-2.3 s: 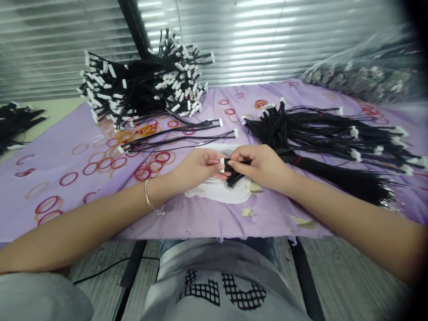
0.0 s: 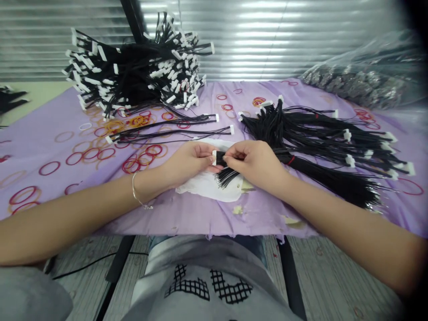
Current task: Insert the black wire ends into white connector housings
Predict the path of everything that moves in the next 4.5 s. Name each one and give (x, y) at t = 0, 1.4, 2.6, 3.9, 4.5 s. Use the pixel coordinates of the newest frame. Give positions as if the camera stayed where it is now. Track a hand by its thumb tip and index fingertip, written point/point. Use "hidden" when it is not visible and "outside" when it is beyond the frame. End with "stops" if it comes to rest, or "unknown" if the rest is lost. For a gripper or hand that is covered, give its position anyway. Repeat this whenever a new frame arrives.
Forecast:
right hand: (227, 159)/(225, 164) (235, 163)/(234, 166) (235, 162)/(234, 166) (232, 162)/(231, 165) (228, 162)/(228, 167)

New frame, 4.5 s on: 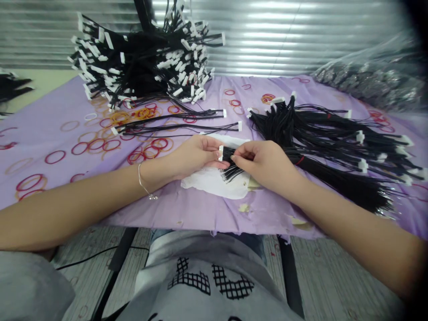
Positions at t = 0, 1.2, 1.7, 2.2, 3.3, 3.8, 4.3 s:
black wire harness with white connectors: (228, 153) (231, 150) (231, 151) (271, 142) (302, 115) (309, 75) (309, 75)
left hand: (226, 157)/(233, 155) (222, 154)/(228, 151) (224, 154)/(231, 153) (226, 161)/(242, 133) (228, 209)/(244, 178) (133, 135)/(141, 129) (141, 130)/(148, 130)
right hand: (235, 159)/(235, 163) (236, 159)/(238, 162) (230, 158)/(233, 162) (278, 156)/(266, 150) (358, 133)/(357, 138) (242, 158)/(249, 117) (257, 126)/(284, 104)

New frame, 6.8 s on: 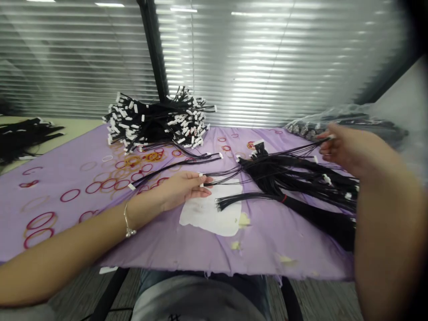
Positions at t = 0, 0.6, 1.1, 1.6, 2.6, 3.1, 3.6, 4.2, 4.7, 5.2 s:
black wire harness with white connectors: (264, 160) (222, 185) (254, 153) (229, 176) (223, 179) (225, 181) (225, 182) (228, 191) stops
left hand: (207, 179)/(212, 182) (206, 182)/(209, 179) (208, 169)/(210, 165) (214, 180)/(213, 178) (217, 180)/(217, 176) (220, 183)/(218, 179) (219, 183)/(221, 182) (224, 193)/(227, 192) stops
right hand: (326, 124)/(324, 138) (230, 199)/(228, 200) (287, 145)/(282, 137) (246, 185)/(232, 171) (232, 195)/(229, 195) (234, 188)/(234, 190) (235, 187)/(234, 190) (235, 192)/(239, 199) stops

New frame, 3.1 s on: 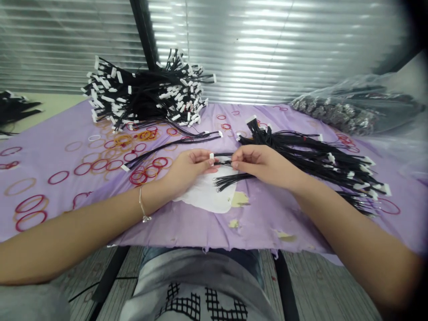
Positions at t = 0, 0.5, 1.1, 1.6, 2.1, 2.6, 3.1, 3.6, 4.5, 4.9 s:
black wire harness with white connectors: (224, 158) (224, 160) (227, 170) stops
left hand: (218, 162)/(216, 157) (217, 162)/(219, 161) (222, 172)/(226, 171) (223, 172)/(227, 171) (223, 172)/(227, 171) (223, 173)/(228, 171) (224, 174)/(227, 172) (222, 173)/(225, 173) stops
right hand: (233, 167)/(233, 168) (234, 165)/(233, 168) (234, 171)/(238, 178) (235, 173)/(236, 179) (236, 172)/(236, 179) (235, 172)/(236, 178) (235, 172)/(235, 178) (236, 172)/(234, 177) (234, 171)/(232, 175) (233, 171)/(230, 175)

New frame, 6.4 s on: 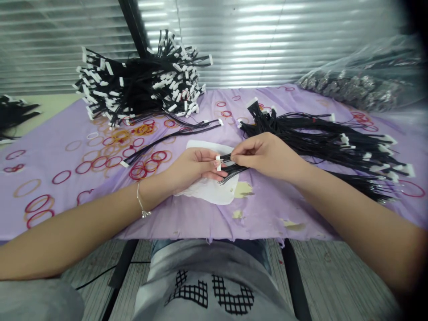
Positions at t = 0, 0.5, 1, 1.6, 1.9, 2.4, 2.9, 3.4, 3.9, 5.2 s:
right hand: (235, 160)/(230, 164) (234, 162)/(232, 167) (234, 159)/(236, 166) (236, 161)/(237, 168) (237, 161)/(238, 167) (235, 159)/(236, 165) (235, 159)/(237, 166) (236, 162)/(236, 169) (232, 163)/(230, 168) (226, 164)/(225, 170)

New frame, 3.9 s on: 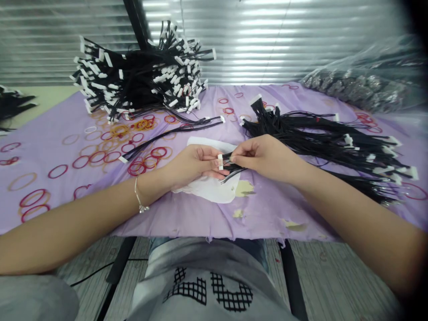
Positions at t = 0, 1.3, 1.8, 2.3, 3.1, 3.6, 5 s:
left hand: (226, 166)/(225, 162) (226, 157)/(223, 163) (218, 152)/(226, 154) stops
right hand: (234, 161)/(232, 166) (228, 162)/(226, 168) (231, 155)/(226, 153) (230, 162)/(230, 167) (230, 160)/(228, 164) (241, 175)/(235, 172) (235, 158)/(238, 165)

